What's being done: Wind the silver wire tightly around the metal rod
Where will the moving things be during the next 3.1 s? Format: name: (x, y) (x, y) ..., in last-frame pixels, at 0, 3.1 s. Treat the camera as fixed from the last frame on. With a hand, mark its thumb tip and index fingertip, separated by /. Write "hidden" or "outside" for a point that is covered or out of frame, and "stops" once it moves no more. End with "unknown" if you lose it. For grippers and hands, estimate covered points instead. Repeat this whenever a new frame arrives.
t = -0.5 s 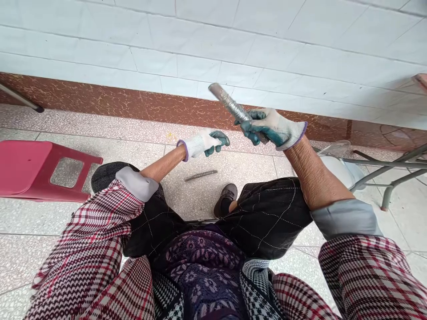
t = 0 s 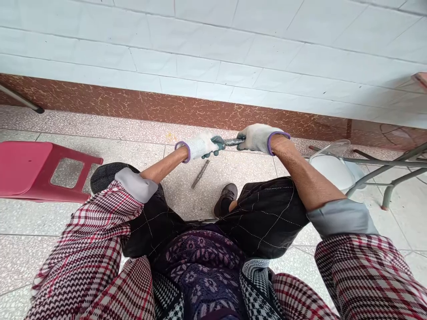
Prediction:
long rod wound with silver wire: (233, 142) (248, 136)
left hand: (221, 151)/(225, 149) (234, 143)/(240, 142)
right hand: (230, 150)/(234, 147) (248, 146)/(250, 144)

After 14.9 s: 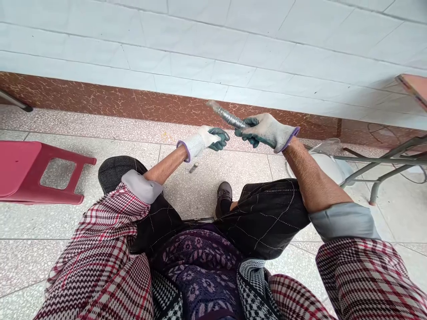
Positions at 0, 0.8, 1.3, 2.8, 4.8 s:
long rod wound with silver wire: (234, 120) (222, 125) (217, 86) (242, 88) (218, 110)
short spool stick of silver wire: (193, 168) (201, 164) (201, 170) (209, 164) (223, 161)
left hand: (223, 139)/(229, 138) (213, 132)/(216, 125) (214, 102)/(211, 104) (203, 80)/(213, 87) (206, 127)/(204, 119)

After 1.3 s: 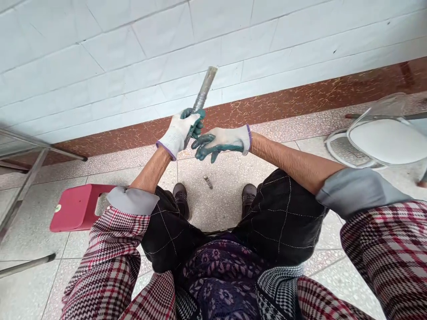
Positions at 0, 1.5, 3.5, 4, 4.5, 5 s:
long rod wound with silver wire: (200, 100) (219, 96) (208, 121) (208, 127) (209, 115) (206, 116)
short spool stick of silver wire: (208, 181) (210, 176) (228, 168) (215, 166) (217, 173) hidden
left hand: (203, 115)/(201, 117) (180, 105)/(193, 105) (202, 140)/(198, 133) (190, 135)/(196, 126) (217, 140)/(218, 129) unknown
right hand: (198, 157)/(195, 151) (241, 75)/(232, 87) (221, 136)/(217, 135) (221, 134)/(220, 129) (220, 129)/(224, 126) (218, 127)/(223, 128)

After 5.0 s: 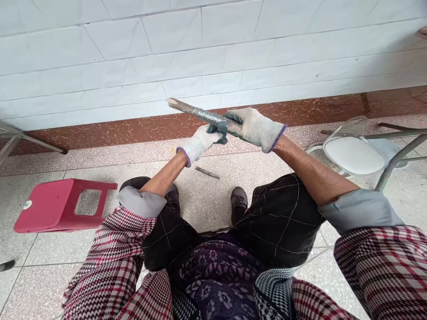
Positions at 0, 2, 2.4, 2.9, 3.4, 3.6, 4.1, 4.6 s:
long rod wound with silver wire: (209, 116) (215, 122) (229, 153) (227, 122) (215, 125) (227, 96) (227, 145) (213, 132)
short spool stick of silver wire: hidden (196, 165) (204, 180) (197, 164) (192, 173) (191, 179) (195, 180) (207, 182)
right hand: (221, 128)/(224, 130) (227, 136)/(227, 135) (242, 156)/(243, 155) (236, 132)/(237, 130) (225, 141)/(226, 139) (234, 114)/(237, 114) (239, 151)/(238, 149) (228, 149)/(227, 144)

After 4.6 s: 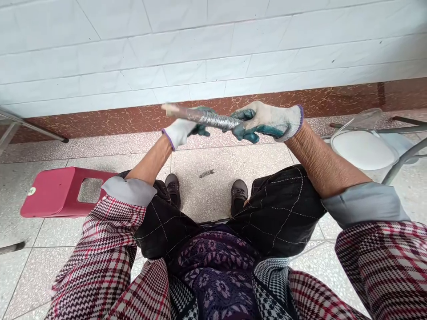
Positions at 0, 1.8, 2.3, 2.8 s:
long rod wound with silver wire: (216, 120) hidden (228, 115) (223, 131)
left hand: (208, 119)/(214, 118) (206, 136)/(212, 136) (213, 141)/(219, 141) (211, 135)/(216, 135)

